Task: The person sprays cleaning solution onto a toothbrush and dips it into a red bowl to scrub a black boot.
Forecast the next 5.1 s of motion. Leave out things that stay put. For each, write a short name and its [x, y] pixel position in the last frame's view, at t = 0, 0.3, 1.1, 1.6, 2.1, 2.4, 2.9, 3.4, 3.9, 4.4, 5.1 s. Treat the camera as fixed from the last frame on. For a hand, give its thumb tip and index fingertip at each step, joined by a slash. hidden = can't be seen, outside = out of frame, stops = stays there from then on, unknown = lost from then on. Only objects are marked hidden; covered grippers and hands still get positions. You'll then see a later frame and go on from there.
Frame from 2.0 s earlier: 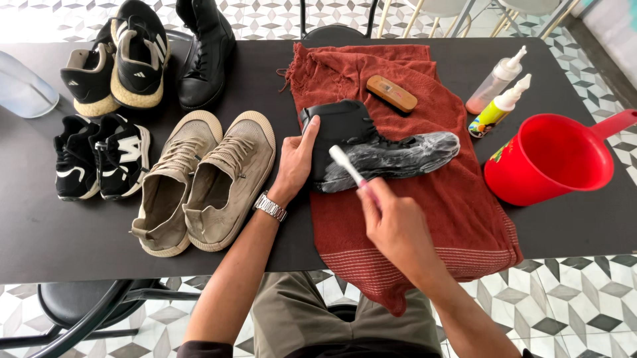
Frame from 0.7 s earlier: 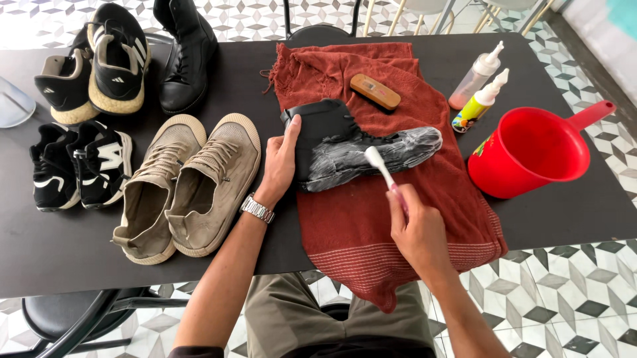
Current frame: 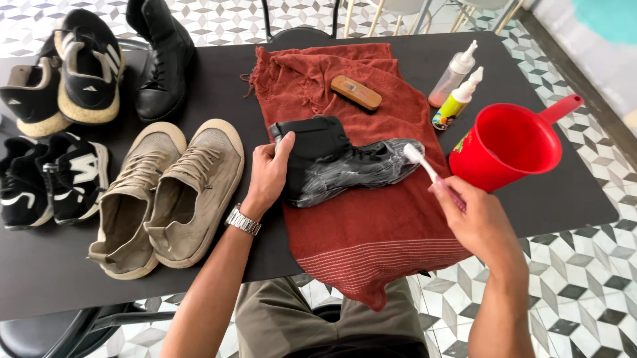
white and pink toothbrush: [435, 177] [430, 176] [426, 183] [435, 176] [438, 179] [434, 184] [396, 192] [372, 192] [360, 181] [352, 174] [318, 204]
left hand: [290, 132]/[281, 165] [308, 142]/[293, 174] [306, 136]/[298, 169] [308, 118]/[302, 148] [292, 117]/[297, 140] [292, 118]/[299, 145] [293, 131]/[295, 162] [293, 133]/[293, 167] [287, 127]/[294, 164] [289, 127]/[295, 162] [301, 135]/[301, 158]
right hand: [429, 187]/[428, 194] [430, 189]/[433, 191] [424, 192]/[418, 190] [436, 185]/[433, 182] [431, 191]/[427, 189] [427, 194]/[425, 192] [393, 204]/[391, 199] [380, 202]/[374, 196] [364, 188]/[368, 197] [352, 187]/[362, 195] [325, 213]/[330, 217]

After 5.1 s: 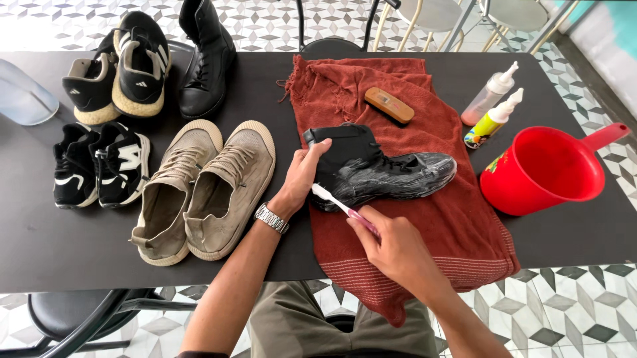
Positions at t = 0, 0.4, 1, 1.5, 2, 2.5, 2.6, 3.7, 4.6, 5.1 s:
white and pink toothbrush: [348, 211] [364, 187] [367, 183] [362, 184] [359, 186] [352, 204] [354, 202] [352, 207] [369, 185] [394, 195]
left hand: [334, 142]/[331, 164] [331, 126]/[336, 158] [330, 126]/[331, 153] [324, 123]/[323, 147] [325, 123]/[327, 147] [326, 124]/[327, 146] [325, 124]/[326, 145] [321, 120]/[327, 149] [322, 128]/[329, 163] [322, 135]/[327, 167]
right hand: [355, 220]/[359, 225] [361, 209]/[365, 210] [363, 201]/[372, 208] [358, 202]/[368, 211] [357, 206]/[367, 212] [354, 216]/[365, 222] [356, 215]/[368, 223] [354, 225]/[363, 226] [371, 200]/[380, 209] [390, 206]/[392, 216]

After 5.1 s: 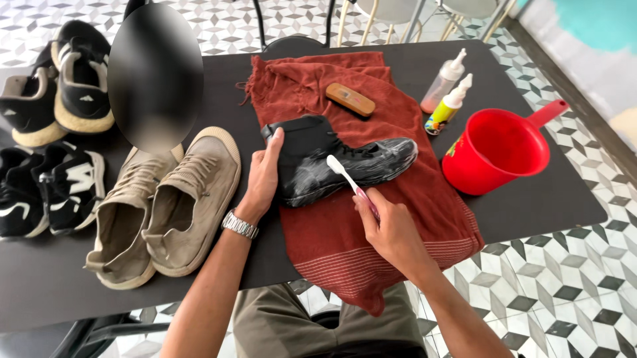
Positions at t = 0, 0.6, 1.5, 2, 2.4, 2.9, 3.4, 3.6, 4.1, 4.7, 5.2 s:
black lace-up boot: [333, 161] [334, 177] [316, 176] [316, 176] [316, 176] [316, 176] [335, 180] [333, 177] [344, 158] [339, 150] [336, 148]
white and pink toothbrush: [356, 188] [455, 196] [534, 158] [516, 194] [552, 159] [558, 139] [462, 185] [412, 192] [348, 202] [337, 194] [334, 205]
red plastic bowl with handle: [496, 150] [496, 150] [506, 154] [526, 173] [509, 159] [503, 155] stops
left hand: [283, 136]/[291, 167] [303, 144]/[309, 136] [491, 145]/[484, 136] [504, 160]/[515, 136] [492, 147]/[494, 131] [483, 145]/[469, 124] [331, 178]/[321, 135] [324, 157]/[314, 144] [307, 143]/[309, 152] [290, 132]/[297, 142] [288, 131]/[294, 139]
right hand: [353, 200]/[357, 209] [457, 211]/[451, 197] [542, 161]/[543, 175] [537, 198]/[536, 196] [561, 165]/[558, 174] [559, 152]/[562, 158] [471, 200]/[464, 188] [412, 207]/[408, 196] [347, 212]/[348, 210] [334, 207]/[333, 201] [337, 215]/[336, 208]

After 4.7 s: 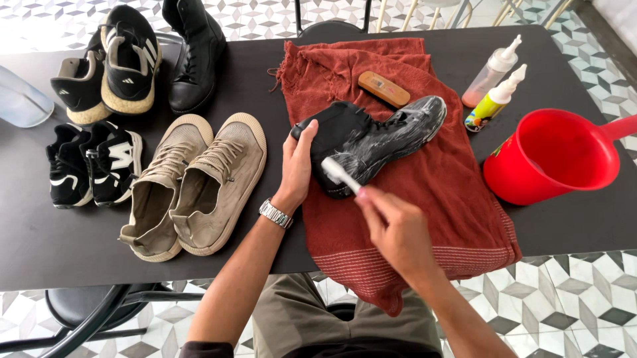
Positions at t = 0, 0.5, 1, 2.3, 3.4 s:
white and pink toothbrush: [358, 189] [355, 199] [362, 203] [379, 178] [367, 177]
right hand: [354, 202]/[353, 195] [357, 210]/[356, 203] [362, 217]/[360, 211] [370, 194]/[367, 191] [363, 193]/[363, 193]

